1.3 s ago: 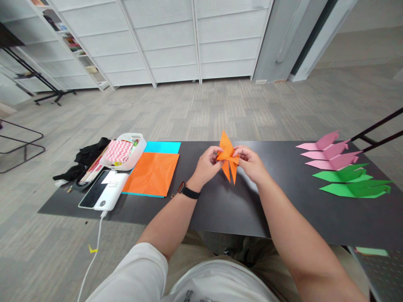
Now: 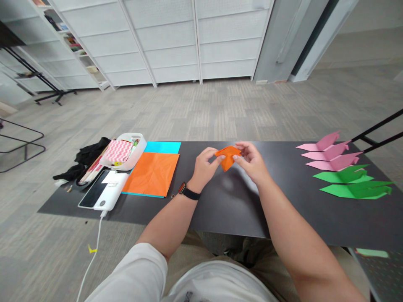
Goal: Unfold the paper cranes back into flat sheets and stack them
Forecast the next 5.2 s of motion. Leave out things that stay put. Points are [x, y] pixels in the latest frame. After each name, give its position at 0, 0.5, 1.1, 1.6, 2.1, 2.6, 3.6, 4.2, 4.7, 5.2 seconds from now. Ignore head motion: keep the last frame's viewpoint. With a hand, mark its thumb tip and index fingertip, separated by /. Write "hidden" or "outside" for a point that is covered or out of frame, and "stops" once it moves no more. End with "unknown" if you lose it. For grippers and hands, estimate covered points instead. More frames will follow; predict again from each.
orange origami paper: [228, 156] [218, 149] [220, 153] [229, 148] [229, 149] [231, 155] [220, 156] [219, 155] [218, 153] [223, 152]
left hand: [224, 155]/[223, 157] [210, 144]/[218, 149] [216, 146]/[223, 153] [211, 145]/[213, 147] [212, 149]/[211, 150] [209, 147]/[208, 149] [208, 146]/[210, 151] [205, 145]/[206, 149] [204, 143]/[205, 147] [207, 145]/[208, 145]
right hand: [232, 156]/[234, 148] [227, 160]/[226, 159] [226, 161]/[226, 163] [243, 151]/[241, 155] [249, 147]/[247, 151] [259, 145]/[258, 148] [236, 158]/[239, 150] [240, 154]/[243, 150] [243, 148]/[246, 145] [229, 157]/[233, 152]

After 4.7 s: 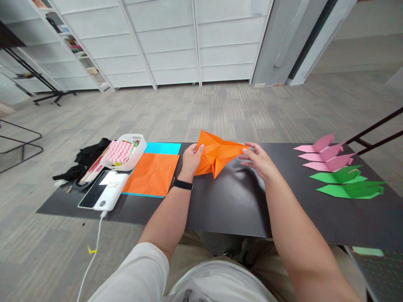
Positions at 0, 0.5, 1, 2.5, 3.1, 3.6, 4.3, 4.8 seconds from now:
orange origami paper: [217, 154] [223, 153] [221, 153] [223, 153] [229, 158] [236, 158] [236, 159] [241, 156]
left hand: [204, 144]/[205, 148] [207, 146]/[207, 146] [204, 144]/[203, 144] [223, 161]/[224, 155] [214, 154]/[220, 151] [221, 159]/[227, 158] [222, 158]/[226, 154] [216, 152]/[216, 152]
right hand: [242, 149]/[245, 146] [228, 158]/[232, 153] [238, 157]/[240, 150] [247, 147]/[248, 138] [252, 143]/[236, 152] [258, 151]/[243, 152] [250, 151]/[240, 147] [261, 147]/[251, 143]

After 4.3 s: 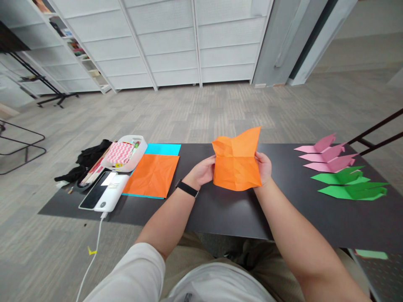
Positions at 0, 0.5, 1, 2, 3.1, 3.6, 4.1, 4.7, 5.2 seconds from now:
orange origami paper: [236, 160] [241, 157] [225, 166] [227, 181] [231, 180] [220, 179] [219, 175] [210, 176] [197, 172]
left hand: [222, 160]/[226, 155] [215, 153]/[216, 154] [205, 158]/[204, 155] [225, 174]/[222, 160] [230, 195]/[229, 173] [214, 184]/[215, 171] [212, 187]/[220, 180] [235, 178]/[223, 173] [187, 159]/[187, 161]
right hand: [250, 152]/[240, 148] [260, 148]/[251, 144] [243, 163]/[243, 165] [226, 176]/[223, 162] [239, 175]/[239, 161] [236, 173]/[237, 166] [235, 158]/[234, 157] stops

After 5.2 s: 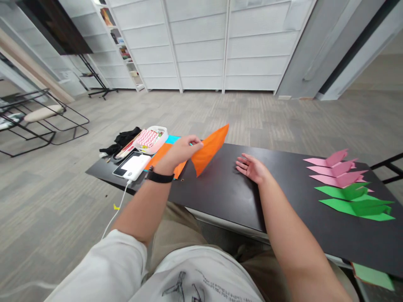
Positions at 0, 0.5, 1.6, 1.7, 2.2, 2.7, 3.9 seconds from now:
orange origami paper: [207, 151] [172, 158] stops
left hand: [201, 146]/[200, 149] [154, 154]/[153, 155] [180, 163]/[173, 155] [179, 162]/[172, 155] [177, 158]/[172, 150] [213, 157]/[215, 152] [235, 159]/[236, 158]
right hand: [244, 157]/[244, 156] [243, 158]/[243, 156] [242, 158]/[241, 155] [242, 158]/[241, 155] [242, 158]/[241, 155] [250, 154]/[248, 152] [373, 215]/[381, 216]

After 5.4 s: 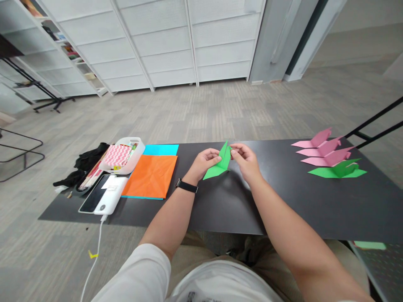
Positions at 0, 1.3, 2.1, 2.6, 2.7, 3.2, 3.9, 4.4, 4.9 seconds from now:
green paper crane: [219, 164] [225, 170] [230, 166] [221, 153] [221, 153] [224, 150] [221, 150] [224, 151] [224, 154]
left hand: [222, 158]/[220, 155] [227, 163]/[224, 159] [228, 164]/[225, 163] [218, 154]/[217, 152] [217, 153]/[216, 150] [222, 156]/[218, 154] [226, 159]/[222, 154] [220, 157]/[222, 154] [222, 156]/[222, 153]
right hand: [231, 151]/[230, 147] [234, 152]/[235, 152] [241, 146]/[240, 149] [223, 158]/[225, 160] [223, 159]/[224, 161] [226, 155]/[226, 158] [226, 157]/[224, 155] [229, 156]/[226, 157] [229, 156]/[229, 156]

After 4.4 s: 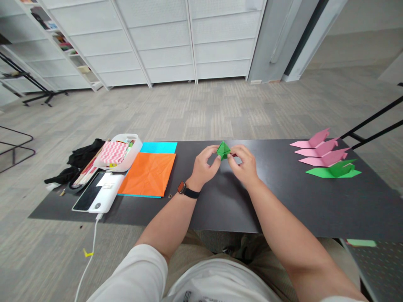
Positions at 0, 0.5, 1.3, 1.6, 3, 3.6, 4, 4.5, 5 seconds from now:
green paper crane: [224, 150] [224, 153] [229, 155] [226, 157] [224, 157] [223, 159] [220, 151] [219, 153] [219, 155]

